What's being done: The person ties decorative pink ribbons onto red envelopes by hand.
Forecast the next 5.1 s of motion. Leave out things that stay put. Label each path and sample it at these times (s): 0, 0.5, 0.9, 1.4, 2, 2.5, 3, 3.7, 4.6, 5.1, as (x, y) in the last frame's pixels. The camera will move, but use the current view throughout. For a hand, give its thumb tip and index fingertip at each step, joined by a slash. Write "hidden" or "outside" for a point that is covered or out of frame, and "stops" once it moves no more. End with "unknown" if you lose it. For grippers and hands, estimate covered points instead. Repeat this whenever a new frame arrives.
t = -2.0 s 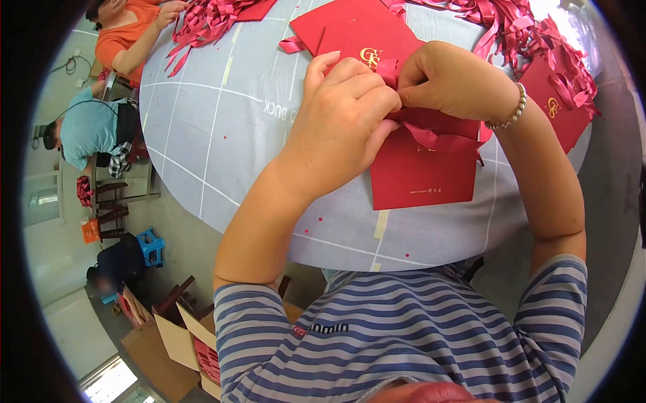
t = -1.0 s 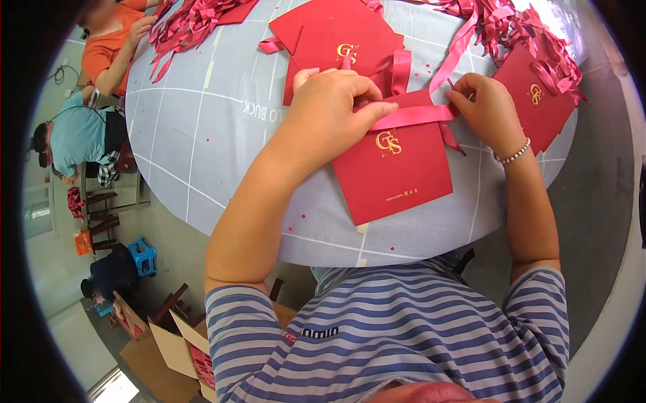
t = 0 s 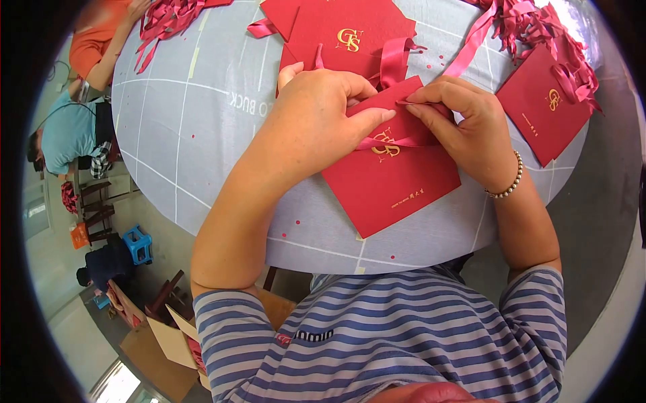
red paper gift bag with gold logo: (392, 163) (387, 174) (392, 168) (410, 173) (410, 177) (430, 189) (409, 176) (423, 196) (413, 191) (438, 87)
pink satin ribbon: (399, 143) (393, 151) (413, 154) (422, 165) (414, 158) (425, 167) (405, 144) (419, 190) (410, 159) (303, 62)
left hand: (381, 117)/(366, 104) (386, 119)/(377, 109) (384, 128)/(381, 118) (380, 135)/(384, 135) (389, 159)/(402, 141) (399, 183)/(423, 169) (389, 130)/(392, 135) (403, 194)/(409, 182) (410, 176)/(411, 173) (284, 94)/(281, 37)
right hand: (415, 108)/(416, 101) (409, 108)/(413, 105) (418, 108)/(426, 88) (429, 115)/(437, 106) (403, 23)/(407, 65) (361, 103)/(349, 115) (367, 47)/(388, 65) (447, 163)/(430, 157) (402, 77)/(397, 72) (490, 2)/outside

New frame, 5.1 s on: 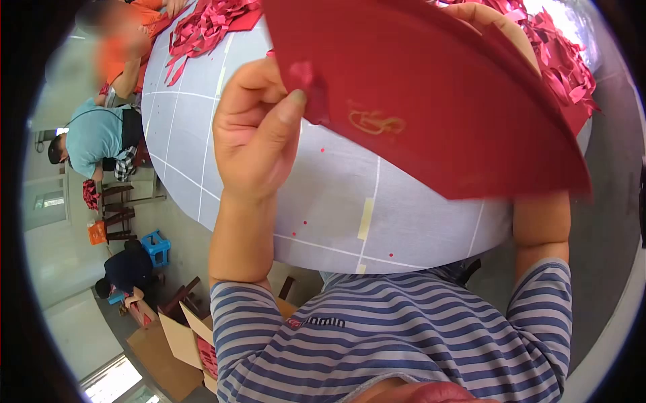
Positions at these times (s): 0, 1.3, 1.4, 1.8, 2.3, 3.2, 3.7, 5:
red paper gift bag with gold logo: (424, 101) (541, 115) (534, 118) (546, 99) (559, 75) (547, 99) (557, 58) (558, 58)
stack of red gift bags with ribbon handles: (575, 113) (575, 113) (575, 113) (569, 108) (562, 86) (553, 98) (558, 58) (558, 58)
pink satin ribbon: (308, 86) (569, 95) (569, 95) (578, 84) (572, 80) (563, 75) (565, 38) hidden
pink satin ribbon: (444, 74) (444, 74) (444, 74) (444, 74) (444, 74) (444, 74) (444, 74) (458, 85)
left hand: (288, 110)/(283, 72) (367, 102)/(369, 83) (365, 101)/(365, 81) (366, 107)/(365, 86) (368, 111)/(367, 90) unknown
right hand: (459, 18)/(440, 14) (574, 144)/(597, 136) (538, 149)/(564, 123) (533, 133)/(546, 101) (554, 98)/(565, 73) (570, 97)/(572, 94) (571, 53)/(572, 57) (459, 166)/(442, 159)

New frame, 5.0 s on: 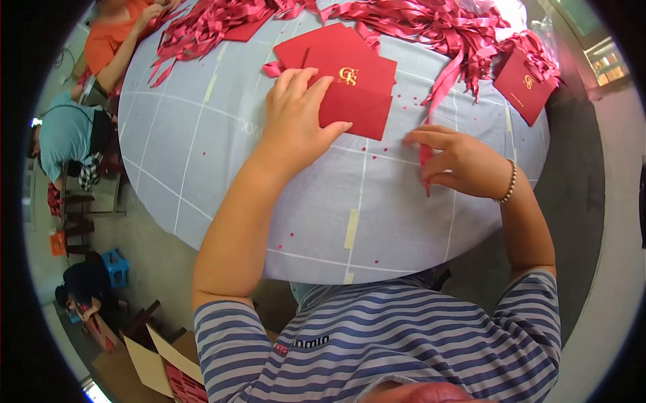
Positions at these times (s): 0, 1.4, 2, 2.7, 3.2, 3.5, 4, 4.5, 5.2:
red paper gift bag with gold logo: (348, 93) (360, 148) (367, 140) (364, 144) (366, 147) (368, 146) (367, 148) (369, 151) (367, 154)
pink satin ribbon: (432, 111) (432, 87) (398, 88) (444, 79) (442, 80) (445, 78) (442, 84) (440, 93) (430, 100)
left hand: (343, 124)/(328, 80) (344, 137)/(328, 101) (333, 117)/(322, 96) (329, 116)/(326, 110) (334, 123)/(327, 109) (336, 125)/(327, 110) (337, 122)/(328, 109) (335, 121)/(327, 111) (329, 120)/(328, 111)
right hand: (437, 178)/(424, 173) (361, 111)/(360, 105) (375, 97)/(376, 91) (362, 115)/(357, 106) (362, 117)/(359, 110) (361, 115)/(359, 109) (360, 118)/(362, 115) (357, 120)/(360, 119) (349, 125)/(355, 124)

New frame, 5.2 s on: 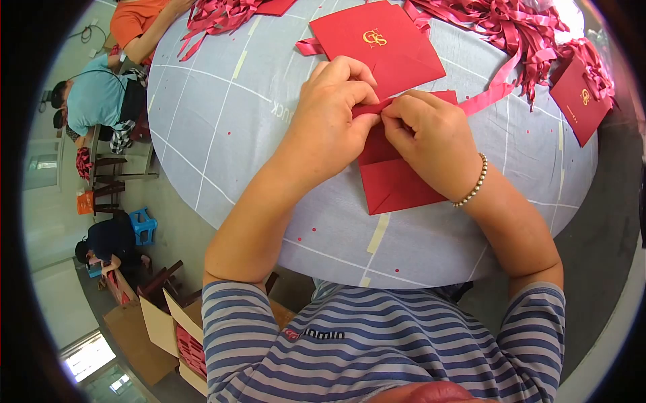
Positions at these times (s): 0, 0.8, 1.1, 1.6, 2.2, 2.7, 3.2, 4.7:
red paper gift bag with gold logo: (406, 154) (437, 160) (433, 162) (399, 150) (399, 156) (391, 170) (397, 178) (397, 179)
pink satin ribbon: (482, 99) (448, 156) (446, 152) (407, 131) (417, 124) (427, 122) (400, 164) (390, 181)
left hand: (365, 111)/(365, 101) (397, 130)/(404, 122) (389, 126)/(390, 117) (342, 123)/(341, 108) (395, 100)/(384, 94) (385, 134)/(384, 121) (386, 159)/(380, 134) (387, 135)/(388, 126)
right hand: (388, 120)/(394, 120) (416, 103)/(431, 101) (412, 111)/(425, 107) (448, 53)/(448, 51) (489, 101)/(484, 94) (517, 56)/(501, 26) (432, 116)/(420, 113) (414, 134)/(413, 122)

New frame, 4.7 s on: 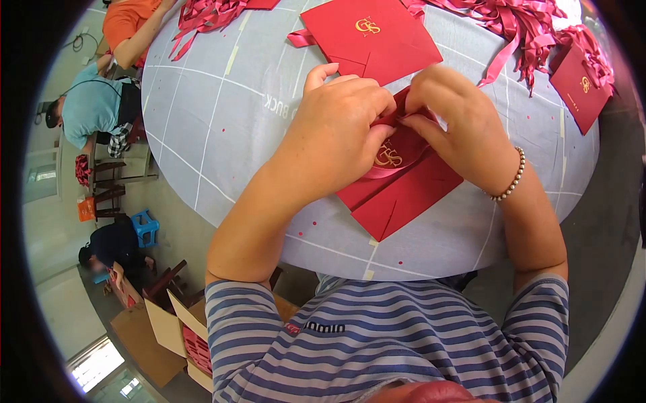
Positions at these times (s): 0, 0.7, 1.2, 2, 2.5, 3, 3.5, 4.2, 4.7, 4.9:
red paper gift bag with gold logo: (396, 169) (431, 183) (443, 194) (456, 224) (402, 113) (405, 133) (416, 161) (424, 158) (411, 153) (411, 151)
pink satin ribbon: (389, 171) (444, 148) (446, 139) (468, 148) (349, 95) (323, 172) (375, 97) (401, 78) (390, 69) (388, 68)
pink satin ribbon: (499, 60) (499, 60) (499, 60) (499, 60) (495, 77) (511, 58) (496, 73) (466, 106) (442, 97) (438, 101)
left hand: (384, 124)/(385, 114) (403, 148)/(409, 143) (416, 166)/(420, 161) (438, 212)/(443, 197) (306, 53)/(309, 40) (369, 119)/(351, 90) (352, 105)/(367, 87) (392, 133)/(397, 102) (374, 130)/(377, 101) (373, 129)/(379, 99)
right hand: (412, 122)/(410, 110) (431, 120)/(432, 124) (434, 46)/(419, 60) (425, 60)/(420, 67) (495, 85)/(491, 76) (445, 88)/(453, 88) (420, 130)/(426, 121) (440, 110)/(439, 98) (432, 110)/(427, 94) (429, 117)/(419, 103)

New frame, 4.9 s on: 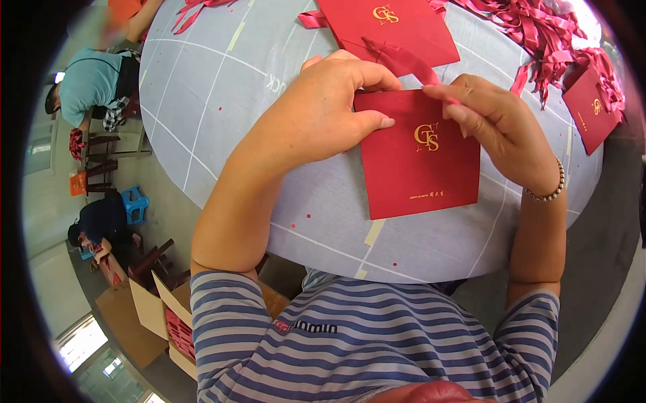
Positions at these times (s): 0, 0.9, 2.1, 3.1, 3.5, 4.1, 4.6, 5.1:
red paper gift bag with gold logo: (420, 151) (418, 154) (440, 159) (426, 152) (422, 159) (409, 148) (411, 151) (411, 155)
pink satin ribbon: (406, 60) (413, 61) (432, 44) (397, 53) (397, 53) (387, 51) (387, 50) (392, 52)
pink satin ribbon: (454, 102) (511, 98) (466, 143) (440, 138) (437, 120) (426, 172) (423, 168) (419, 184)
left hand: (382, 123)/(392, 91) (390, 115)/(398, 91) (402, 108)/(425, 87) (370, 123)/(388, 93) (414, 103)/(404, 86) (394, 115)/(391, 102) (404, 108)/(398, 97) (407, 110)/(400, 101)
right hand: (445, 117)/(435, 102) (413, 113)/(416, 105) (439, 85)/(439, 81) (462, 29)/(465, 28) (480, 93)/(494, 103) (443, 106)/(436, 91) (437, 98)/(438, 91) (434, 118)/(433, 89)

